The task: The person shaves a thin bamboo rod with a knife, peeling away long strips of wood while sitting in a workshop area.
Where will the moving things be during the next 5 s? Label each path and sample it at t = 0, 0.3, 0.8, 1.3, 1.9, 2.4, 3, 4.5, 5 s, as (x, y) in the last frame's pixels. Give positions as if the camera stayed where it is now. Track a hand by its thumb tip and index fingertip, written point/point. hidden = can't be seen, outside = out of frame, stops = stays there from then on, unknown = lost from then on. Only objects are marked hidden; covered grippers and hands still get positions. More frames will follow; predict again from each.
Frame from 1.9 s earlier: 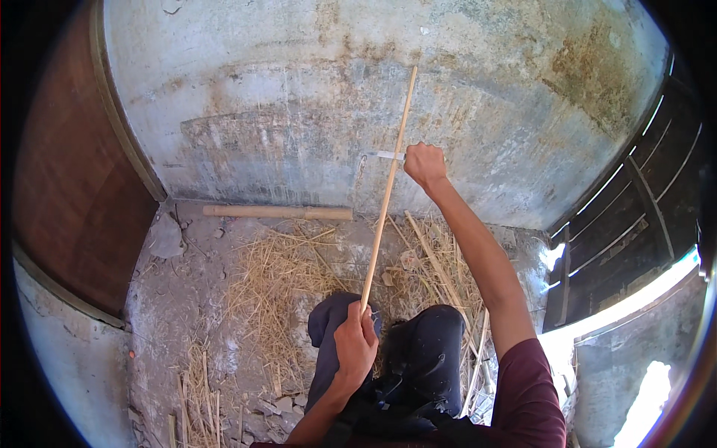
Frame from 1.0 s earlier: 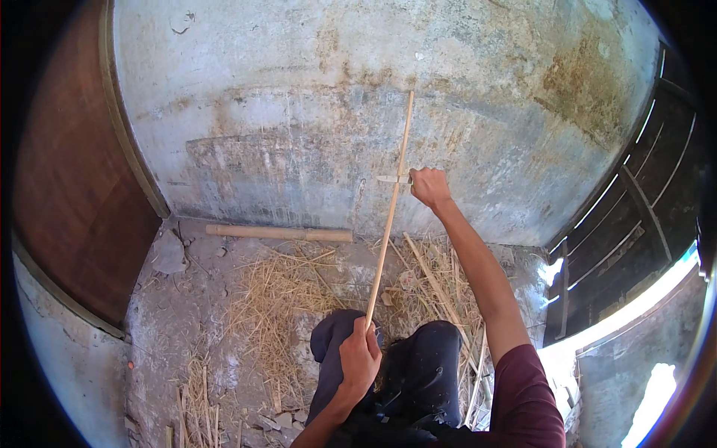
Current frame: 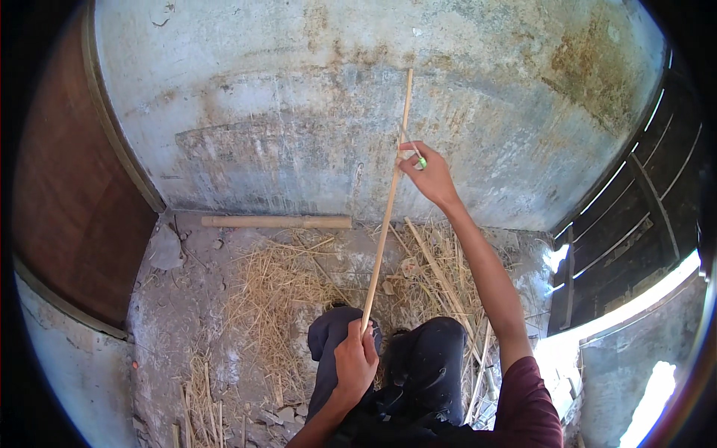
thin bamboo rod: (392, 195) (394, 194) (392, 195) (391, 196) (393, 197) (399, 209) (396, 200) (432, 205) (425, 210)
knife with green handle: (418, 157) (420, 154) (409, 145) (433, 145) (419, 267) (392, 312) (379, 319) (362, 258) (372, 272)
right hand: (403, 162)/(405, 154) (402, 156)/(409, 155) (402, 152)/(407, 150) (416, 155)/(416, 156) (416, 278)/(419, 258) (398, 332)/(403, 296) (408, 343)/(416, 300) (439, 273)/(422, 265) (428, 281)/(425, 266)

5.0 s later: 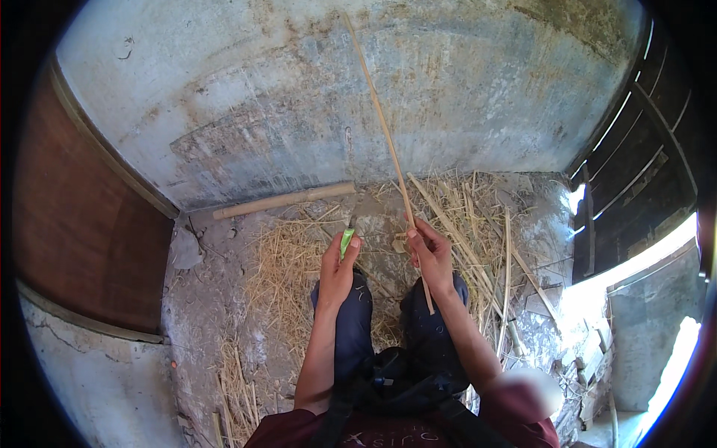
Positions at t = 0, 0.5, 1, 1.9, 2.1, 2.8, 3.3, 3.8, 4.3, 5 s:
thin bamboo rod: (395, 160) (369, 161) (360, 167) (383, 177) (379, 181) (385, 180) (391, 175) (394, 175) (383, 176) (388, 175)
knife with green handle: (350, 231) (351, 238) (371, 234) (371, 232) (377, 231) (395, 217) (398, 205) (405, 204) (375, 174) (400, 207)
left hand: (356, 238)/(358, 244) (369, 238)/(353, 251) (378, 231)/(368, 243) (383, 239)/(371, 246) (379, 242)/(369, 242) (393, 228)/(392, 223) (388, 204)/(387, 205) (396, 200)/(392, 204) (381, 180)/(375, 178) (398, 210)/(394, 210)
right hand: (409, 233)/(407, 218) (395, 249)/(402, 223) (392, 252)/(398, 227) (404, 241)/(390, 228) (404, 240)/(389, 232) (410, 240)/(394, 233) (416, 235)/(401, 235) (421, 234)/(406, 233) (411, 239)/(396, 238) (414, 238)/(399, 235)

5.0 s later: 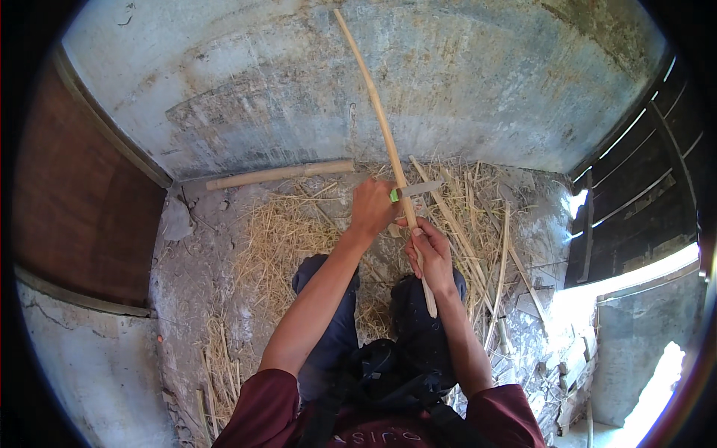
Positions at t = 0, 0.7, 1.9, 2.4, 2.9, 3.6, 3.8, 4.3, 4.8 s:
knife with green handle: (403, 193) (399, 173) (403, 173) (406, 171) (410, 171) (411, 168) (409, 165) (394, 140) (390, 127)
left hand: (401, 196)/(396, 196) (396, 176)/(392, 172) (402, 174)/(399, 169) (409, 175)/(404, 166) (410, 172)/(404, 165) (410, 168)/(406, 167) (410, 164)/(403, 164) (393, 149)/(384, 144) (394, 135)/(387, 133)
right hand: (416, 228)/(401, 223) (418, 229)/(403, 225) (422, 229)/(407, 224) (427, 228)/(412, 223) (429, 226)/(414, 222) (431, 226)/(415, 221) (431, 226)/(414, 222) (424, 236)/(408, 231) (426, 234)/(410, 231)

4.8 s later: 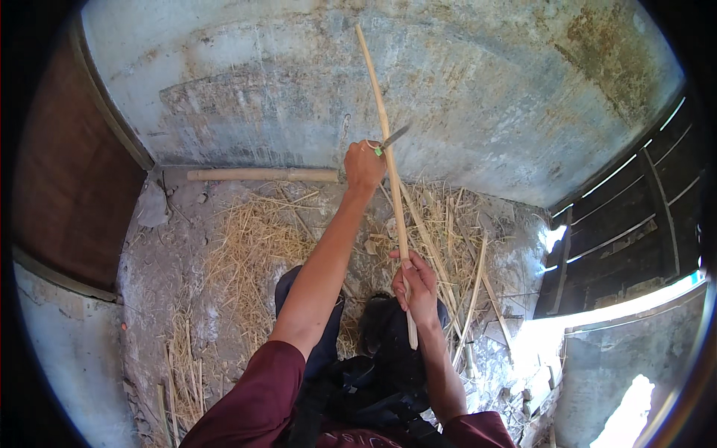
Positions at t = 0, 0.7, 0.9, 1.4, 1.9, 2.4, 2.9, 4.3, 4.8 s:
knife with green handle: (383, 146) (380, 128) (380, 127) (379, 125) (378, 128) (381, 126) (374, 124) (360, 157) (385, 186)
left hand: (385, 154)/(379, 151) (378, 134)/(371, 128) (378, 134)/(372, 128) (377, 132)/(370, 132) (375, 135)/(370, 132) (378, 130)/(376, 133) (367, 127)/(366, 132) (368, 156)/(351, 178) (390, 199)/(378, 199)

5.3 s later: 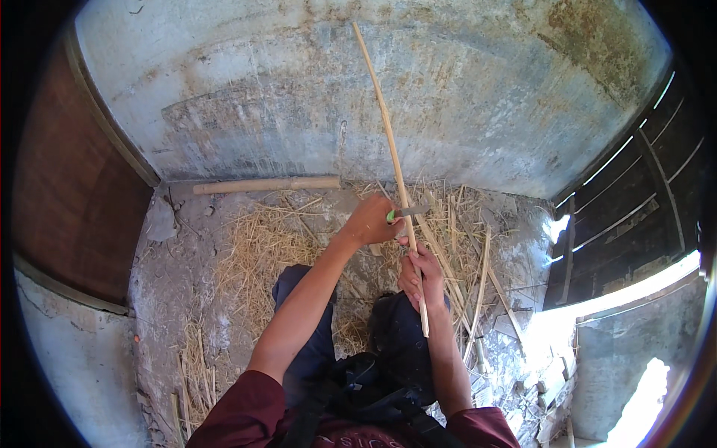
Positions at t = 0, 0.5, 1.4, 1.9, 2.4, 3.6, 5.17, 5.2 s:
knife with green handle: (399, 214) (404, 217) (397, 194) (380, 140) (348, 145) (369, 154) (359, 155) (359, 156)
left hand: (400, 222)/(391, 224) (399, 219)/(398, 217) (393, 198)/(391, 193) (377, 153)/(375, 151) (363, 151)/(351, 161) (377, 153)/(379, 157) (386, 159)/(380, 177) (386, 159)/(380, 177)
right hand: (414, 250)/(400, 239) (415, 251)/(405, 248) (407, 253)/(399, 251) (402, 254)/(397, 252) (406, 254)/(399, 250) (403, 256)/(396, 252) (411, 247)/(382, 254) (410, 248)/(382, 254)

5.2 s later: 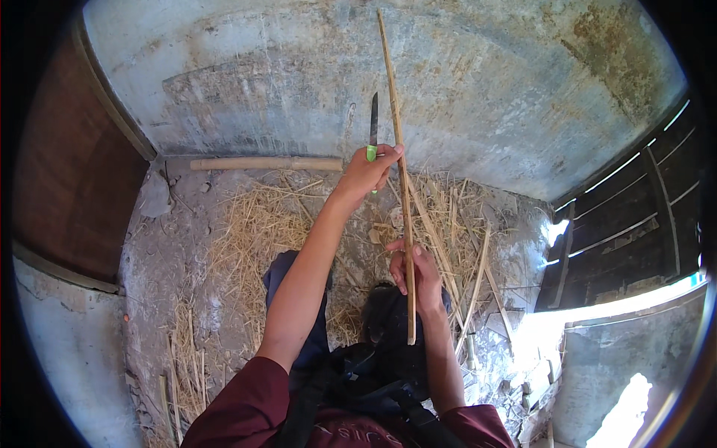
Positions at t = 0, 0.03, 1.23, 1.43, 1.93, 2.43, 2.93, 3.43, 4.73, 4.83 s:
thin bamboo rod: (402, 171) (402, 172) (401, 174) (401, 173) (402, 173) (403, 175) (412, 170) stops
knife with green handle: (373, 141) (373, 142) (374, 142) (374, 142) (377, 141) (376, 141) (381, 145) (391, 154) (405, 272) (402, 270)
left hand: (402, 148)/(393, 166) (402, 148)/(393, 166) (392, 148)/(408, 159) (392, 148)/(408, 160) (395, 147)/(409, 160) (395, 145)/(410, 157) (405, 154)/(415, 158) (401, 154)/(403, 169) (409, 263)/(400, 265) (408, 260)/(399, 263)
right hand: (422, 243)/(390, 247) (420, 244)/(389, 247) (410, 248)/(390, 248) (409, 248)/(390, 248) (410, 283)/(388, 286) (416, 318)/(396, 307) (433, 304)/(426, 285) (450, 333)/(460, 303) (438, 306)/(456, 299) (433, 307)/(448, 305)

